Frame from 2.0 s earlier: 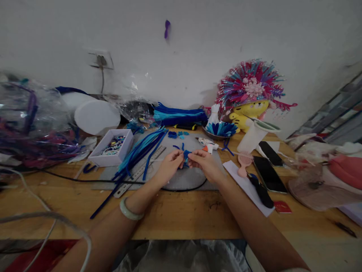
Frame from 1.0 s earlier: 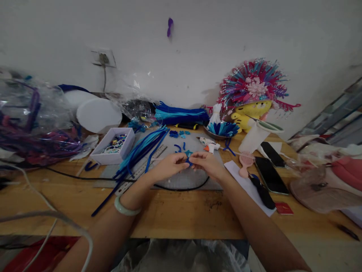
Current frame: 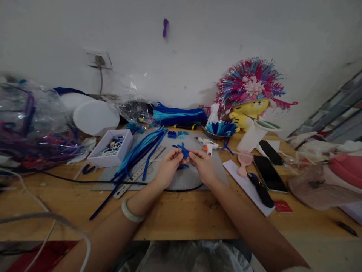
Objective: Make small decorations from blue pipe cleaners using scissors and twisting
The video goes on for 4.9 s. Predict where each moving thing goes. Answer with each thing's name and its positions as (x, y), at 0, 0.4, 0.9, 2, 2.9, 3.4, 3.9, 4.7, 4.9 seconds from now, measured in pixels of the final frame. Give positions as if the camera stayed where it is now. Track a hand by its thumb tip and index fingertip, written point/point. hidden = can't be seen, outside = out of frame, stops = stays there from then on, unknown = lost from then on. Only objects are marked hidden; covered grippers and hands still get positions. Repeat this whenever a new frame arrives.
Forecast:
dark blue twisted pipe cleaner: (185, 153) (185, 153) (185, 154) (187, 156) (161, 144) (164, 145) (169, 145) (174, 141) (180, 146)
white-handled scissors: (262, 123) (262, 123) (262, 123) (262, 123) (262, 123) (262, 123) (258, 120) (192, 163) (191, 164)
left hand: (185, 155)/(183, 153) (185, 154)/(182, 154) (185, 155)/(183, 156) (185, 158)/(186, 153) (162, 147)/(159, 145) (166, 148)/(162, 146) (170, 150)/(168, 146) (172, 147)/(171, 143) (179, 151)/(178, 149)
right hand: (189, 153)/(188, 151) (188, 154)/(188, 154) (188, 154)/(187, 154) (191, 151)/(188, 155) (230, 159)/(234, 167) (220, 141)/(223, 150) (255, 122)/(265, 126) (193, 166)/(190, 172) (190, 169)/(190, 174)

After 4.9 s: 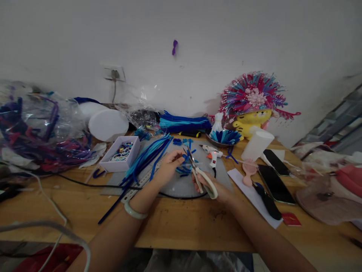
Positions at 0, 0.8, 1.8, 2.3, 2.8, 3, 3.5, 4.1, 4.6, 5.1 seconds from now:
dark blue twisted pipe cleaner: (186, 153) (188, 158) hidden hidden hidden hidden (179, 142) stops
white-handled scissors: (198, 172) (199, 172) (206, 167) (205, 168) (206, 167) (206, 167) (207, 168) (206, 167) (208, 164) (211, 167)
light blue pipe cleaner: hidden hidden hidden hidden hidden hidden hidden hidden (156, 141) (143, 135)
left hand: (185, 159)/(185, 156) (187, 160)/(187, 156) (191, 138)/(190, 139) (185, 141)/(184, 143) unknown
right hand: (196, 176)/(195, 181) (190, 178)/(196, 184) (201, 166)/(197, 178) (200, 167)/(195, 179) (200, 166)/(196, 178) (200, 166)/(194, 177) (200, 166)/(194, 176) (197, 168)/(195, 175) (207, 169)/(209, 172) (213, 170)/(215, 168)

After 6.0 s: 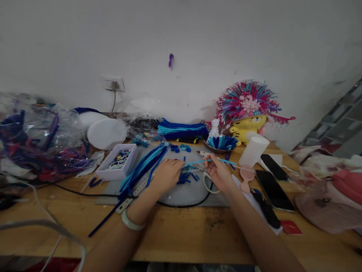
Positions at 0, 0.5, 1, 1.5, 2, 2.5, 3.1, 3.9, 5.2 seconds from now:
light blue pipe cleaner: (210, 160) (216, 155) (220, 187) (192, 173) (191, 171) (191, 175) (195, 151) (228, 172) (188, 178)
thin translucent white stick: (182, 166) (191, 161) (185, 167) (202, 158) (201, 159) (210, 171) (199, 150) (198, 168) (205, 165)
left hand: (181, 168)/(184, 165) (179, 167)/(179, 169) (166, 168)/(169, 170) (190, 173)/(188, 178) (189, 170)/(186, 175) (189, 182)/(190, 184) (181, 165)/(180, 172) (183, 175)/(188, 171) (188, 174)/(185, 179)
right hand: (211, 153)/(210, 156) (226, 150)/(222, 152) (224, 149)/(221, 151) (189, 172)/(188, 180) (186, 175)/(187, 184) (194, 174)/(191, 175) (206, 162)/(203, 161) (190, 170)/(188, 174) (190, 177)/(189, 180)

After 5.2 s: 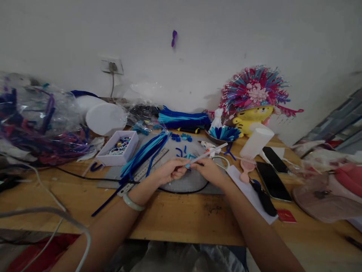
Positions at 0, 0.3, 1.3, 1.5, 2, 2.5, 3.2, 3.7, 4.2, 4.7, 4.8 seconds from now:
light blue pipe cleaner: (189, 165) (192, 168) (204, 164) (201, 166) (186, 159) (191, 163) (195, 152) (198, 138) (203, 177) (187, 167) (187, 168)
thin translucent white stick: (207, 154) (214, 167) (208, 160) (205, 158) (205, 152) (212, 163) (206, 147) (206, 147) (209, 156) (208, 158) (207, 160)
left hand: (189, 162)/(186, 167) (194, 170)/(191, 175) (187, 166)/(185, 171) (188, 164)/(185, 170) (186, 160)/(182, 163) (192, 169)/(190, 173) (187, 156)/(187, 160) (186, 157)/(188, 154) (188, 161)/(189, 158) (188, 164)/(186, 170) (187, 166)/(186, 173)
right hand: (191, 165)/(190, 168) (195, 163)/(195, 166) (189, 163)/(188, 165) (188, 167)/(187, 164) (189, 163)/(189, 163) (195, 159)/(193, 161) (195, 157)/(209, 146) (195, 154)/(185, 163) (190, 164)/(189, 166) (190, 167)/(187, 171) (189, 168)/(188, 173)

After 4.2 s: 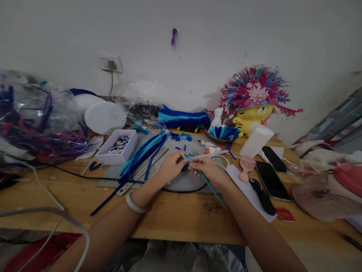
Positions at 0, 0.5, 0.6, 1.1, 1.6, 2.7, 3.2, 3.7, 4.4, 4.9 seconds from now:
light blue pipe cleaner: (203, 177) (186, 166) (186, 167) (187, 152) (210, 164) (194, 157) (204, 173) (191, 158) (192, 156) (200, 166)
thin translucent white stick: (208, 155) (207, 157) (207, 159) (213, 170) (213, 156) (217, 159) (209, 156) (208, 149) (212, 156) (208, 156)
left hand: (187, 160)/(188, 157) (187, 163)/(186, 170) (187, 165)/(185, 172) (192, 169)/(187, 174) (187, 162)/(191, 162) (194, 164)/(194, 168) (187, 164)/(192, 158) (189, 156)/(188, 161) (193, 163)/(192, 166) (187, 165)/(192, 159)
right hand: (189, 164)/(188, 166) (189, 166)/(187, 170) (189, 168)/(187, 172) (194, 160)/(191, 157) (194, 156)/(189, 164) (198, 156)/(196, 147) (191, 161)/(190, 166) (192, 161)/(189, 165) (198, 161)/(190, 150) (195, 155)/(195, 164)

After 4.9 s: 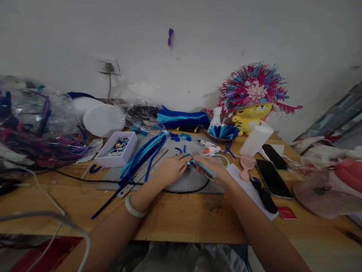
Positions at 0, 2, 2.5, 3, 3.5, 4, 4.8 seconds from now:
light blue pipe cleaner: (200, 165) (199, 154) (214, 144) (195, 153) (191, 164) (187, 159) (187, 158)
thin translucent white stick: (208, 156) hidden (180, 153) hidden hidden hidden hidden
left hand: (187, 165)/(192, 159) (178, 149)/(184, 154) (170, 151)/(168, 154) (191, 158)/(190, 151) (193, 167)/(193, 163) (192, 160)/(192, 159) (190, 159)/(190, 159)
right hand: (195, 155)/(195, 164) (198, 154)/(199, 155) (216, 144)/(218, 145) (195, 156)/(196, 158) (195, 154)/(194, 152) (199, 154)/(199, 151) (196, 160)/(189, 158)

